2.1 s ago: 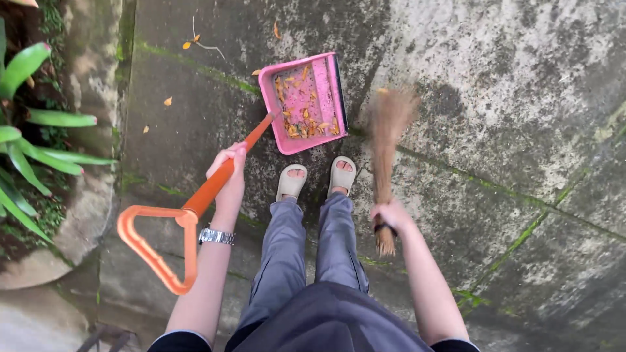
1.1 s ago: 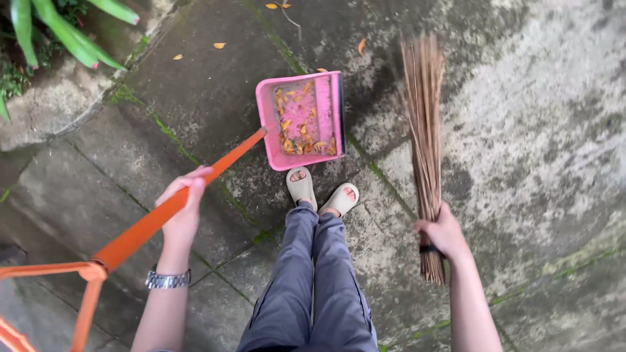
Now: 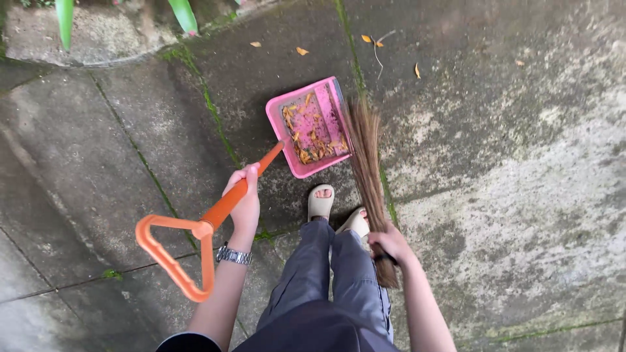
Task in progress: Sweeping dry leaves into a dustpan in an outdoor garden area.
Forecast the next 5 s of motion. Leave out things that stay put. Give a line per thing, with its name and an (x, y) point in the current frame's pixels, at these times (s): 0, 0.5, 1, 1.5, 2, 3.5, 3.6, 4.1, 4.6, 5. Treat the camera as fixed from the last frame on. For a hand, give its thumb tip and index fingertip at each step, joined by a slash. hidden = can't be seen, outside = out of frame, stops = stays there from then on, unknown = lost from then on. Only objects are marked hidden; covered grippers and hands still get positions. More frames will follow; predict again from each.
pink dustpan with long orange handle: (305, 130) (273, 110) (266, 99) (255, 104) (237, 111) (228, 80) (236, 62) (250, 17) (227, 17) (230, 10)
brown stick broom: (370, 191) (426, 136) (454, 99) (394, 139) (354, 129) outside outside outside outside outside
left hand: (251, 168)/(255, 174) (194, 179)/(202, 186) (205, 166)/(213, 174) (201, 167)/(211, 176) (198, 174)/(209, 180) (191, 179)/(203, 184) (203, 166)/(215, 172) (225, 132)/(239, 136) (224, 130)/(237, 131) (226, 128)/(239, 128)
right hand: (370, 239)/(375, 223) (411, 177)/(412, 178) (463, 168)/(474, 152) (437, 196)/(431, 171) (386, 164)/(387, 143) (426, 5)/outside outside outside outside outside

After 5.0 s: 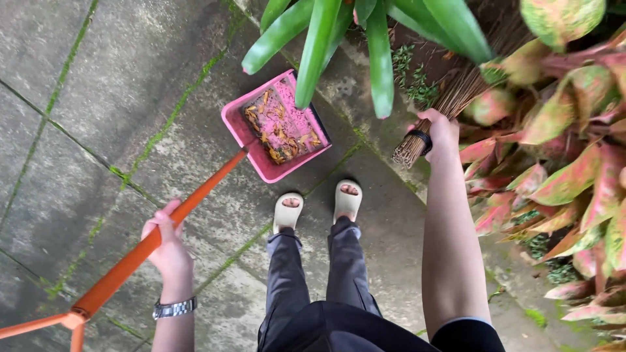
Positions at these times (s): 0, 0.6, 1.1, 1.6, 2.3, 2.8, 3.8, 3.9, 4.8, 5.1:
pink dustpan with long orange handle: (271, 129) (271, 129) (271, 128) (269, 131) (268, 138) (261, 145) (260, 137) (261, 134) (263, 126) (258, 118)
brown stick broom: (452, 103) (468, 126) (467, 175) (429, 145) (399, 214) (387, 214) (435, 156) (436, 152) (411, 138) (427, 158)
left hand: (157, 212)/(168, 217) (154, 211)/(166, 220) (160, 211)/(170, 218) (160, 216)/(172, 223) (161, 217)/(173, 226) (154, 214)/(165, 220) (150, 210)/(162, 217) (150, 210)/(162, 217) (135, 215)/(148, 220) (144, 208)/(156, 216)
right hand: (423, 111)/(427, 112) (437, 160)/(446, 152) (452, 210)/(461, 194) (421, 190)/(429, 176) (404, 291)/(420, 272) (381, 243)/(373, 246) (417, 192)/(431, 184) (417, 182)/(433, 173) (398, 168)/(404, 169) (421, 199)/(436, 188)

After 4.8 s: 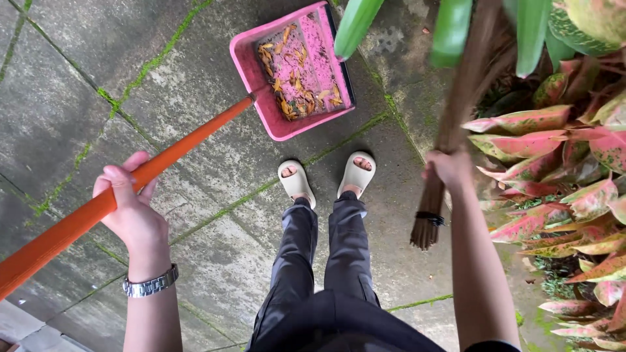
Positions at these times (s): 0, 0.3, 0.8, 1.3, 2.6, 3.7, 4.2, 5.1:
pink dustpan with long orange handle: (286, 75) (281, 64) (283, 73) (281, 75) (277, 82) (277, 91) (278, 87) (273, 82)
brown stick broom: (455, 122) (471, 151) (462, 136) (443, 123) (431, 146) (427, 184) (428, 194) (453, 157)
left hand: (108, 166)/(126, 174) (120, 159)/(137, 171) (121, 150)/(137, 161) (117, 150)/(135, 163) (121, 153)/(139, 167) (122, 148)/(139, 160) (124, 141)/(142, 156) (122, 140)/(138, 152)
right hand: (430, 154)/(435, 157) (451, 197)/(471, 188) (451, 181)/(479, 161) (425, 165)/(447, 147) (417, 188)/(435, 176) (406, 220)/(417, 215) (403, 222)/(414, 219) (418, 205)/(433, 198)

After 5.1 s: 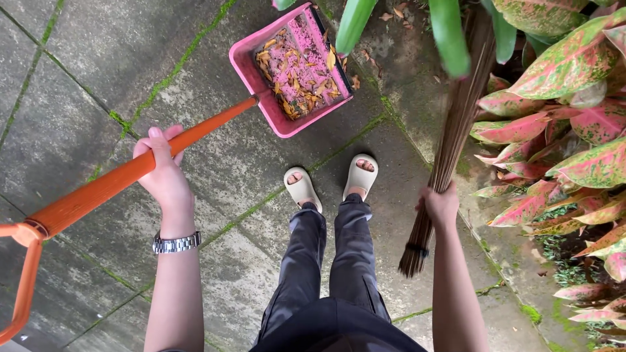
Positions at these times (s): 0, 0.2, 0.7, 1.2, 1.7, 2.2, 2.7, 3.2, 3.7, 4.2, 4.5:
pink dustpan with long orange handle: (285, 74) (283, 75) (278, 70) (270, 69) (251, 71) (201, 93) (169, 103) (153, 108) (155, 109) (170, 114) (172, 124)
brown stick broom: (453, 142) (409, 144) (420, 104) (432, 101) (386, 102) (362, 131) (291, 47) (309, 117) (317, 94) (337, 147) (317, 179)
left hand: (153, 130)/(166, 143) (153, 133)/(168, 144) (150, 133)/(165, 146) (156, 130)/(172, 143) (140, 151)/(155, 161) (95, 174)/(112, 180) (87, 181)/(105, 189) (102, 176)/(117, 189) (101, 175)/(115, 189) (96, 190)/(106, 201) (101, 188)/(112, 200)
right hand: (424, 190)/(438, 183) (396, 190)/(408, 177) (407, 151)/(423, 139) (428, 143)/(448, 125) (405, 156)/(420, 128) (376, 173)/(385, 154) (306, 87)/(309, 33) (333, 174)/(338, 129) (330, 150)/(345, 122) (353, 204)/(364, 168) (322, 220)/(329, 200)

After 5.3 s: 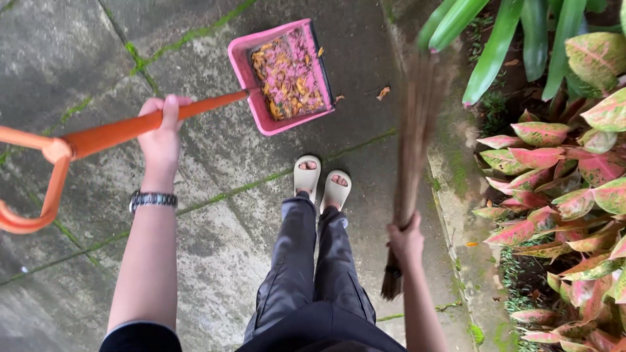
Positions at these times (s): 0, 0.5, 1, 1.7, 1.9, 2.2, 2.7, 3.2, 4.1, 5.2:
pink dustpan with long orange handle: (277, 79) (264, 75) (219, 80) (214, 79) (211, 78) (210, 77) (190, 72) (179, 65) (188, 37) (293, 94)
brown stick broom: (409, 171) (360, 189) (307, 183) (311, 174) (341, 157) (343, 157) (323, 151) (315, 109) (340, 95) (390, 235)
left hand: (171, 97)/(175, 111) (156, 92)/(159, 106) (125, 99)/(129, 114) (140, 100)/(141, 115) (142, 100)/(145, 113) (141, 100)/(144, 115) (99, 104)/(107, 117) (79, 94)/(91, 105) (75, 67)/(88, 82) (147, 75)/(154, 89)
right hand: (390, 226)/(412, 210) (343, 234)/(356, 222) (294, 228)/(306, 216) (303, 222)/(318, 198) (327, 206)/(353, 210) (331, 205)/(344, 199) (306, 197)/(331, 170) (317, 183)/(342, 146) (359, 160)/(372, 132) (354, 268)/(372, 268)

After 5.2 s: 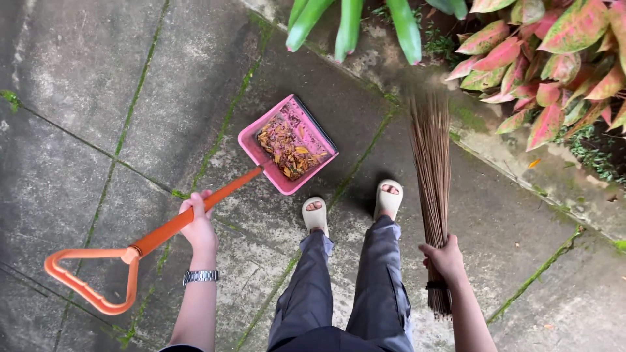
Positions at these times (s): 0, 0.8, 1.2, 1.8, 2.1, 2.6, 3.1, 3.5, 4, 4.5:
pink dustpan with long orange handle: (285, 148) (353, 104) (350, 101) (349, 101) (346, 99) (341, 103) (315, 131) (307, 133) (318, 141) (387, 165)
brown stick broom: (433, 200) (487, 81) (499, 105) (483, 124) (438, 156) (428, 155) (400, 131) (403, 158) (404, 194) (552, 176)
left hand: (193, 195)/(201, 202) (279, 163)/(285, 170) (279, 164)/(287, 171) (281, 167)/(289, 174) (284, 162)/(292, 169) (282, 155)/(291, 161) (255, 193)/(265, 199) (249, 198)/(257, 205) (255, 197)/(260, 201) (312, 207)/(314, 215)
right hand: (422, 246)/(440, 238) (484, 116)/(511, 91) (513, 147)/(520, 129) (487, 179)/(500, 164) (445, 191)/(450, 184) (442, 193)/(446, 181) (417, 170)/(426, 151) (431, 200)/(437, 183) (427, 240)/(431, 218) (534, 205)/(543, 198)

